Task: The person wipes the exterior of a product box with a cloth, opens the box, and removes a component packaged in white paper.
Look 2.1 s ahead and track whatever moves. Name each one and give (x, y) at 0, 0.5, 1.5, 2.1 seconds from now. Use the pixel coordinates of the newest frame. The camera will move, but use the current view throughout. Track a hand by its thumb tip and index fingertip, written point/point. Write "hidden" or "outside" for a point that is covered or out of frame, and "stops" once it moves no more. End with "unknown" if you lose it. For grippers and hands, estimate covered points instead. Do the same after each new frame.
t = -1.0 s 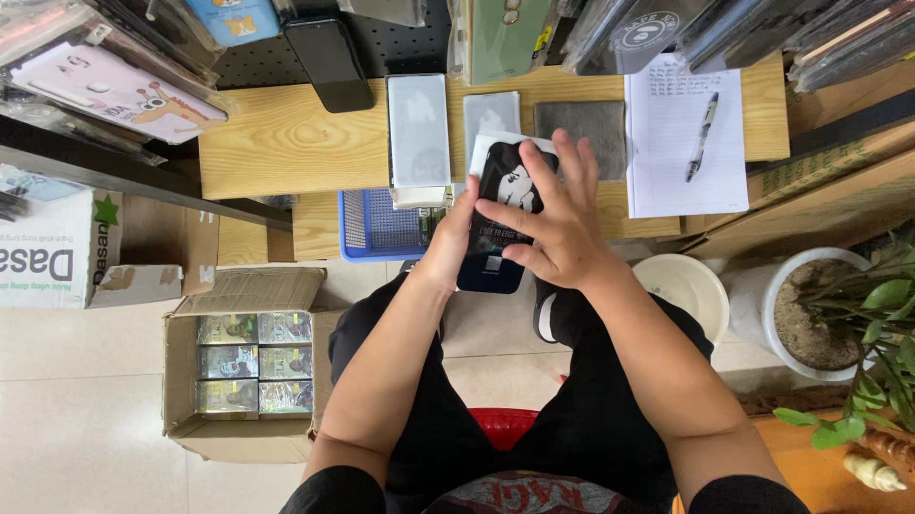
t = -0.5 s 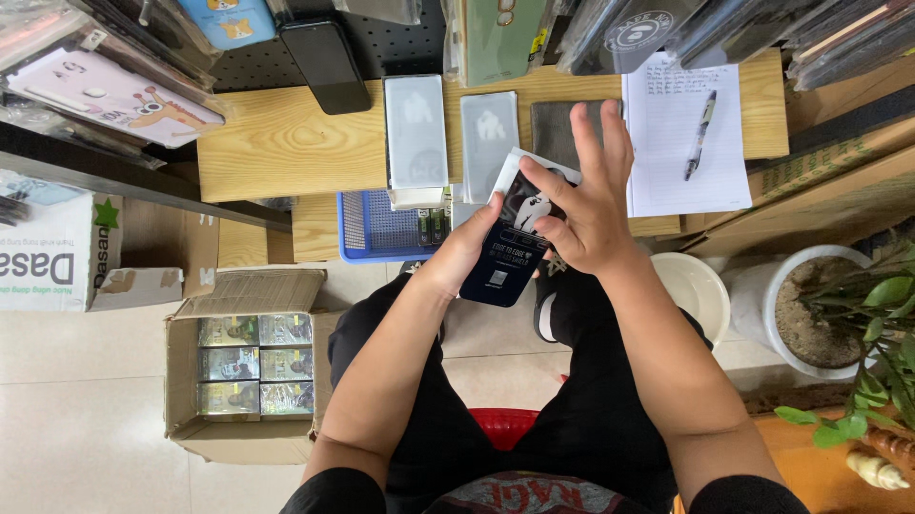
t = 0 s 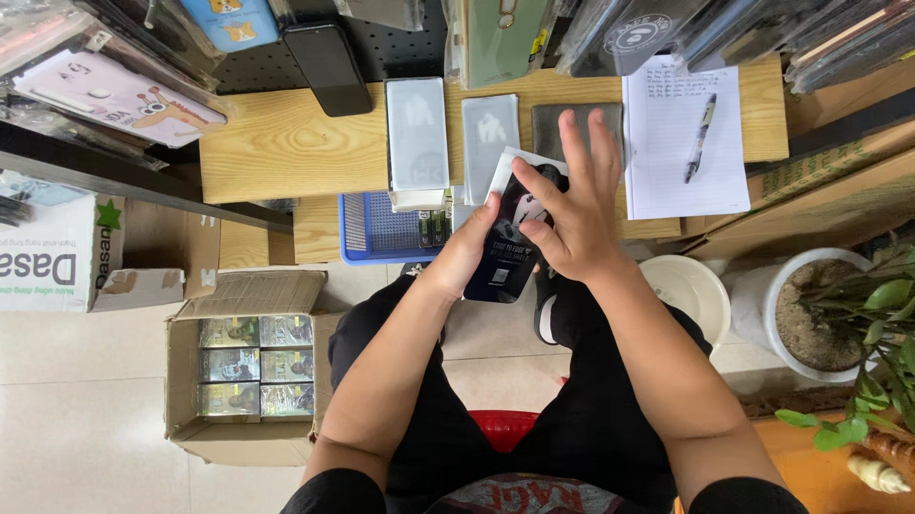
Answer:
black printed screen protector with white paper sleeve: (513, 228) (493, 213) (424, 182) (405, 176)
left hand: (497, 198)/(542, 200) (466, 184)/(527, 191) (372, 150)/(442, 139) (351, 160)/(410, 132)
right hand: (522, 232)/(513, 168) (536, 209)/(539, 143) (490, 289)/(467, 222) (485, 301)/(460, 239)

